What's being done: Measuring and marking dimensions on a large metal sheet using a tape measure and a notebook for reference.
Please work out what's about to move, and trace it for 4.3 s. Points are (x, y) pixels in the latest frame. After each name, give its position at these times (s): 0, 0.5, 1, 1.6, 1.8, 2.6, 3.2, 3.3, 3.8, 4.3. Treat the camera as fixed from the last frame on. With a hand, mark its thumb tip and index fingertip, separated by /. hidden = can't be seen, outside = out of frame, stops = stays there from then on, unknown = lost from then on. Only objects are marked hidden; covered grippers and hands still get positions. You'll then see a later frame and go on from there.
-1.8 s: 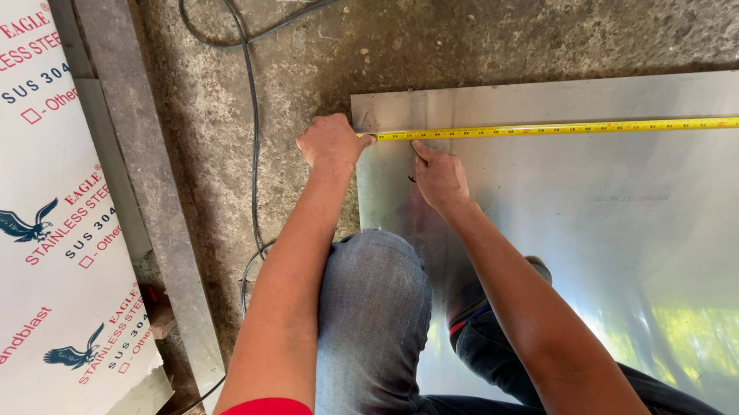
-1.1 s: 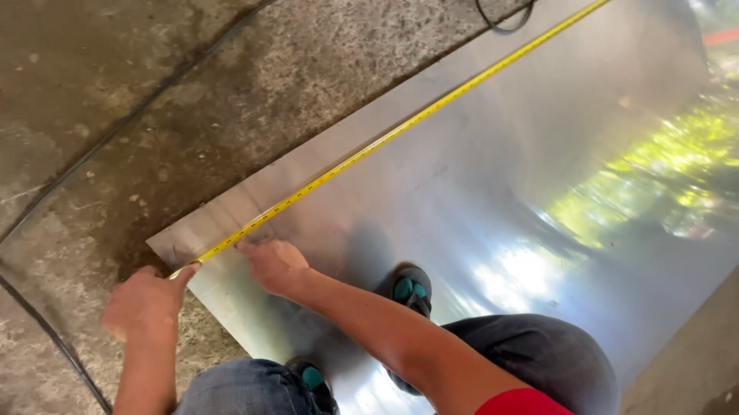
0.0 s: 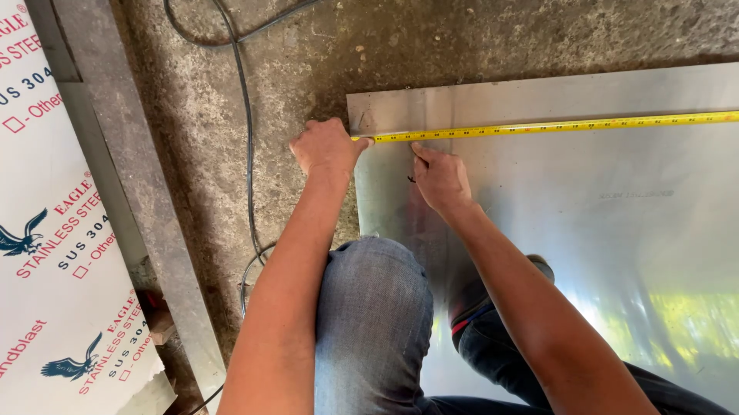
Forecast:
yellow tape measure: (531, 128) (532, 127) (530, 126) (534, 127) (528, 128) (524, 130) (562, 134) (598, 139) outside outside
small metal scriber: (420, 159) (416, 157) (418, 158) (420, 159) (417, 162) (414, 175) (412, 184) (450, 207) outside outside
left hand: (371, 145)/(333, 135) (371, 145)/(334, 134) (372, 146)/(335, 136) (370, 145)/(334, 134) (369, 145)/(332, 135) (370, 146)/(334, 136) (371, 154)/(332, 147) (367, 170)/(332, 161) outside outside
right hand: (417, 157)/(414, 144) (416, 154)/(414, 146) (416, 171)/(413, 165) (418, 154)/(415, 147) (414, 155)/(412, 152) (417, 157)/(416, 157) (424, 191)/(420, 190) (454, 208)/(453, 210) outside outside

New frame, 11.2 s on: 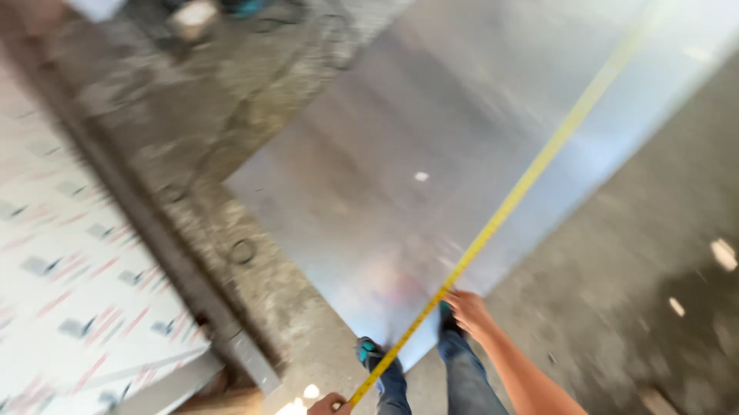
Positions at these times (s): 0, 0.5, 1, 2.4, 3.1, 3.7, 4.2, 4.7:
yellow tape measure: (508, 205) (437, 228) (421, 224) (374, 260) (375, 260) (376, 259) (376, 259) (382, 255)
small metal scriber: hidden (455, 304) (385, 300) (353, 291) (353, 292) (355, 291) (353, 291) (382, 310)
right hand: (444, 294)/(449, 304) (448, 314)/(454, 293) (384, 303)/(383, 295) (354, 292)/(353, 289) (353, 292)/(353, 290) (356, 292)/(355, 291) (354, 292)/(354, 291) (383, 310)/(384, 310)

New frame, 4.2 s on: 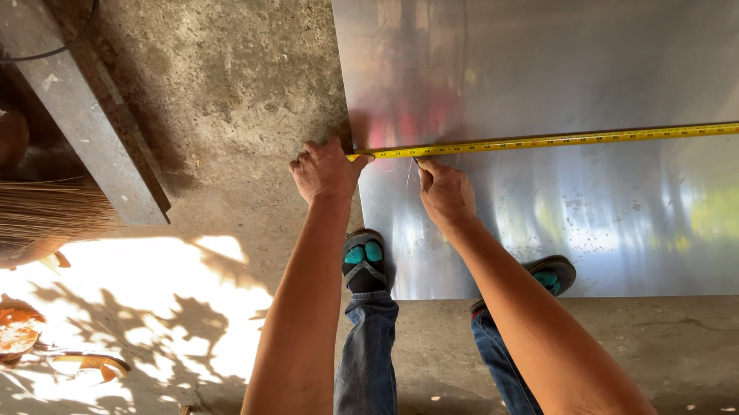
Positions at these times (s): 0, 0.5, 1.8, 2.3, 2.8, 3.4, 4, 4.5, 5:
yellow tape measure: (533, 141) (553, 143) hidden hidden hidden hidden hidden hidden hidden
small metal scriber: (418, 164) (438, 226) hidden hidden hidden hidden hidden hidden hidden
right hand: (421, 167)/(419, 162) (442, 230)/(439, 225) unknown

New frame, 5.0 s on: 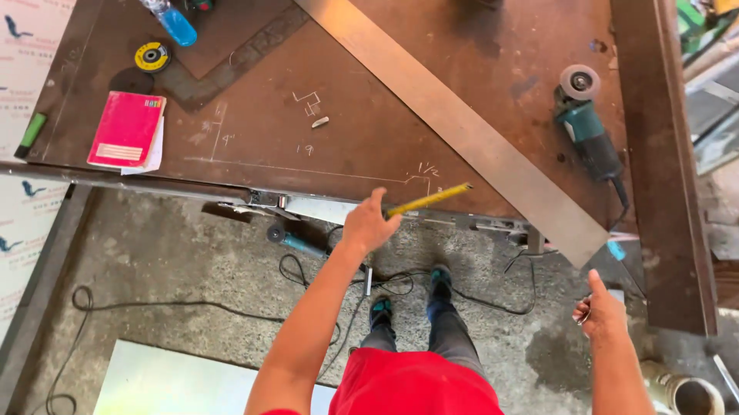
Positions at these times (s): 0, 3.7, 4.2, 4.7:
small metal scriber: (583, 315) hidden outside hidden
long metal straightedge strip: (450, 121) outside outside outside
left hand: (400, 220)/(383, 193) outside outside outside

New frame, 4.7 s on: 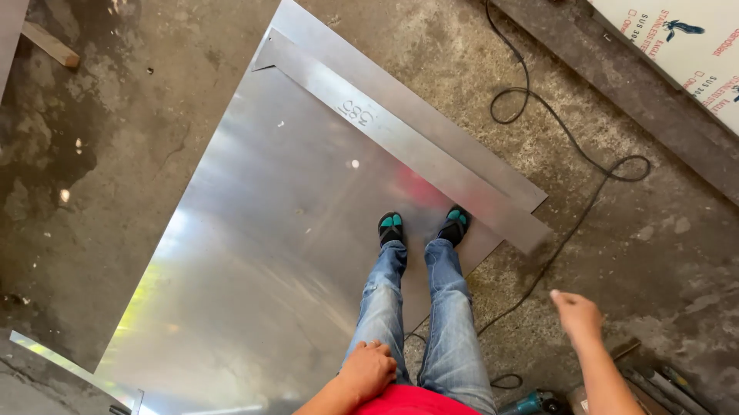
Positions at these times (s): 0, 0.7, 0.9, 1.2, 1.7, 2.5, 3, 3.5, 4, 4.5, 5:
small metal scriber: hidden hidden hidden hidden (506, 216) (491, 212) (493, 206) (487, 211) (489, 211) (502, 220) (499, 219)
long metal straightedge strip: (398, 141) (398, 141) (398, 141) (398, 141) (406, 141) (408, 150) (415, 151) (421, 155) (422, 154) (424, 154) (417, 152)
left hand: (396, 380)/(390, 369) (388, 371)/(380, 372) (367, 356)/(361, 355) (373, 284)/(365, 281) (381, 151)/(370, 132) (385, 158)/(386, 117) (384, 151)/(385, 112) stops

